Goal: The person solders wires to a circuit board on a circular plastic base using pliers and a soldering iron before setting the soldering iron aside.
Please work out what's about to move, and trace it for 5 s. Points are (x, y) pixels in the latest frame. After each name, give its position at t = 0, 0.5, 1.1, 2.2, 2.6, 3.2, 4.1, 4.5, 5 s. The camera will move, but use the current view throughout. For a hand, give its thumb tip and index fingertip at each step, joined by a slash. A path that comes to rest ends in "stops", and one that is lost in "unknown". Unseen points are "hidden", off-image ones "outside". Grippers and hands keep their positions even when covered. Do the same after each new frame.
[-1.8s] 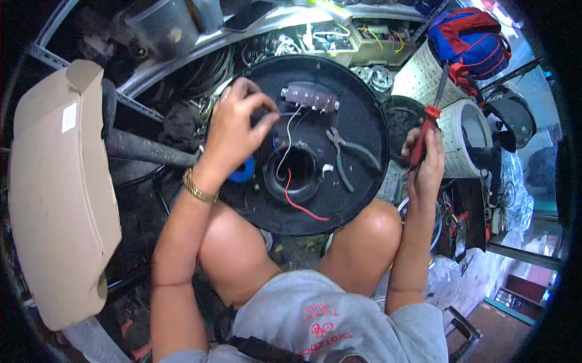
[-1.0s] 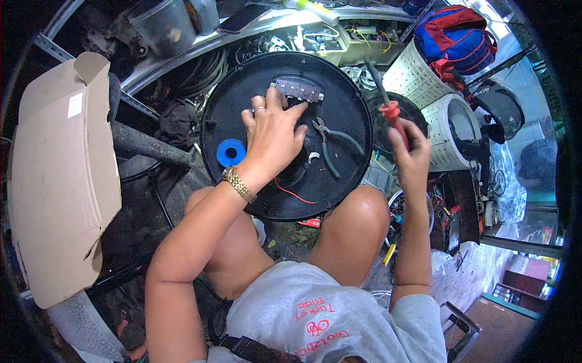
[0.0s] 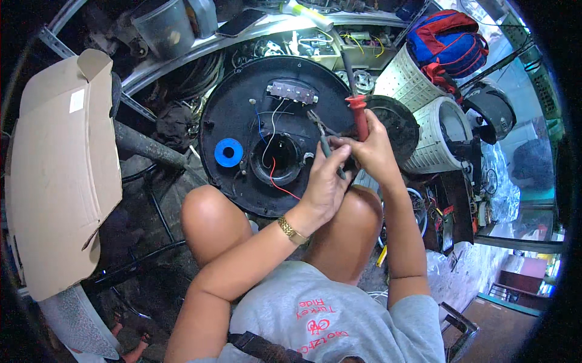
red-handled soldering iron: (356, 103) (387, 106) (382, 106) (353, 116) (352, 117) (350, 119) stops
green-handled cutting pliers: (327, 137) (316, 129) (319, 126) stops
left hand: (340, 145)/(338, 141) (331, 139)/(322, 133) (330, 134)/(325, 130) (326, 126)/(329, 118) stops
right hand: (338, 139)/(351, 122) (382, 128)/(392, 122) (379, 130)/(390, 123) (377, 133)/(365, 112) unknown

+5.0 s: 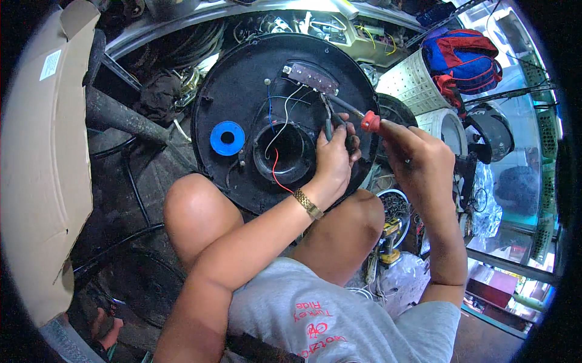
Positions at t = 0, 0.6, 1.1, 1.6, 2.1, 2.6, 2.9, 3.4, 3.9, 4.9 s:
red-handled soldering iron: (370, 122) (369, 122) (372, 125) (372, 126) (381, 124) (426, 133) (424, 137) (438, 143) (445, 159) (356, 155)
green-handled cutting pliers: (332, 117) (332, 118) (332, 119) (333, 120) (339, 134) (366, 129) (378, 137) (390, 143) (403, 153) hidden
left hand: (340, 122)/(344, 116) (341, 123)/(345, 118) (341, 124)/(345, 118) (341, 125)/(345, 119) (349, 142)/(351, 135) (373, 148)/(376, 125) (381, 159)/(388, 135) (385, 126)/(376, 100) (374, 62)/(373, 50) (286, 104)/(294, 58)
right hand: (387, 143)/(385, 124) (388, 142)/(383, 124) (387, 143)/(387, 128) (386, 143)/(386, 128) (396, 142)/(395, 127) (429, 147)/(423, 140) (407, 150)/(404, 148) (404, 160)/(416, 152) (414, 169)/(423, 164) (339, 155)/(343, 157)

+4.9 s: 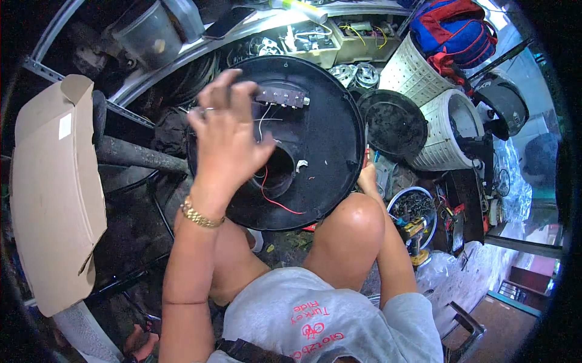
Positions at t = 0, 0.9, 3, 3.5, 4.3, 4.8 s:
red-handled soldering iron: (366, 158) (403, 130) (354, 127) (349, 126) stops
red wire: (271, 200) hidden (284, 110) stops
left hand: (262, 125)/(251, 84) (295, 199)/(297, 187) (284, 115)/(278, 112) (286, 114)/(282, 110) stops
right hand: (349, 161)/(355, 162) (379, 159)/(376, 148) (372, 141)/(366, 127) (368, 139)/(361, 124) stops

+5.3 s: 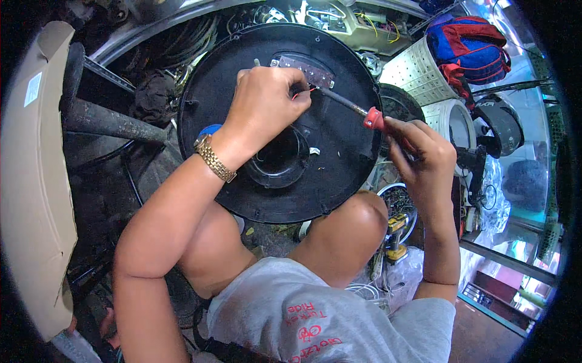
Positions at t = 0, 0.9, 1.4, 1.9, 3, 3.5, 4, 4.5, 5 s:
red-handled soldering iron: (374, 119) (414, 109) (396, 73) (368, 47) (343, 53) (348, 58) (357, 61) stops
left hand: (303, 94)/(301, 87) (306, 93)/(302, 84) (307, 86)/(300, 78) (313, 85)/(303, 76) (317, 86)/(306, 78) (310, 87)/(305, 69) (304, 102)/(308, 86) (314, 98)/(321, 95) (319, 99)/(324, 93)
right hand: (390, 139)/(388, 122) (424, 129)/(420, 116) (375, 97)/(376, 89) (338, 82)/(351, 59) (317, 87)/(333, 60) (320, 87)/(335, 58) (322, 90)/(340, 60) (324, 90)/(341, 60) (326, 89)/(344, 63)

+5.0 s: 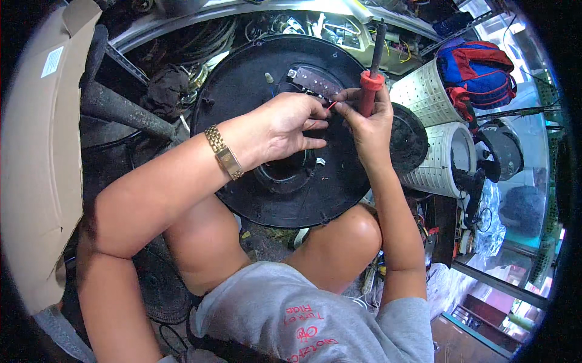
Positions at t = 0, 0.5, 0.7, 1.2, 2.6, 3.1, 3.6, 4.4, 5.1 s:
red-handled soldering iron: (372, 81) (373, 82) (372, 84) (371, 86) (378, 85) (370, 85) (375, 86) (365, 112) (378, 106)
left hand: (329, 112)/(334, 107) (331, 116)/(336, 108) (332, 115)/(336, 108) (339, 121)/(345, 107) (313, 114)/(318, 93) (303, 117)/(308, 105) (303, 119)/(306, 106) (307, 116)/(299, 108) (311, 115)/(304, 106)
right hand: (336, 103)/(356, 80) (335, 103)/(358, 78) (336, 105)/(357, 80) (335, 108)/(355, 86) (354, 107)/(355, 99) (352, 108)/(354, 103) (358, 105)/(360, 100) (337, 112)/(334, 121) (344, 102)/(357, 108)

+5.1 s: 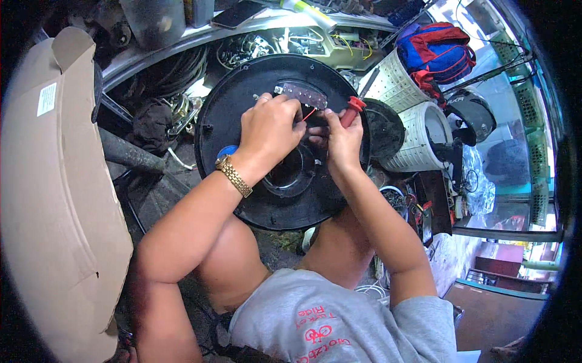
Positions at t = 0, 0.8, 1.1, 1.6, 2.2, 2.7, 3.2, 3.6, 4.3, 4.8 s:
red-handled soldering iron: (356, 105) (357, 117) (356, 118) (356, 117) (354, 117) (353, 116) (408, 107) (390, 128) (358, 139) (358, 138)
red wire: (308, 114) (307, 114) (306, 111) (307, 110) (307, 112) (306, 114) (305, 116) (295, 128) (309, 112) (312, 111)
left hand: (300, 124)/(292, 118) (299, 123)/(291, 117) (299, 119)/(291, 113) (300, 117)/(291, 111) (295, 125)/(309, 113) (295, 126)/(303, 110) (301, 127)/(297, 108) (256, 86)/(257, 74) (298, 124)/(296, 113) (297, 123)/(299, 115)
right hand: (326, 108)/(338, 110) (325, 110)/(335, 119) (326, 110)/(335, 121) (325, 111)/(334, 119) (322, 114)/(335, 118) (321, 118)/(335, 119) (389, 108)/(384, 113) (399, 144)/(401, 129) (370, 160)/(369, 143) (368, 157)/(369, 140)

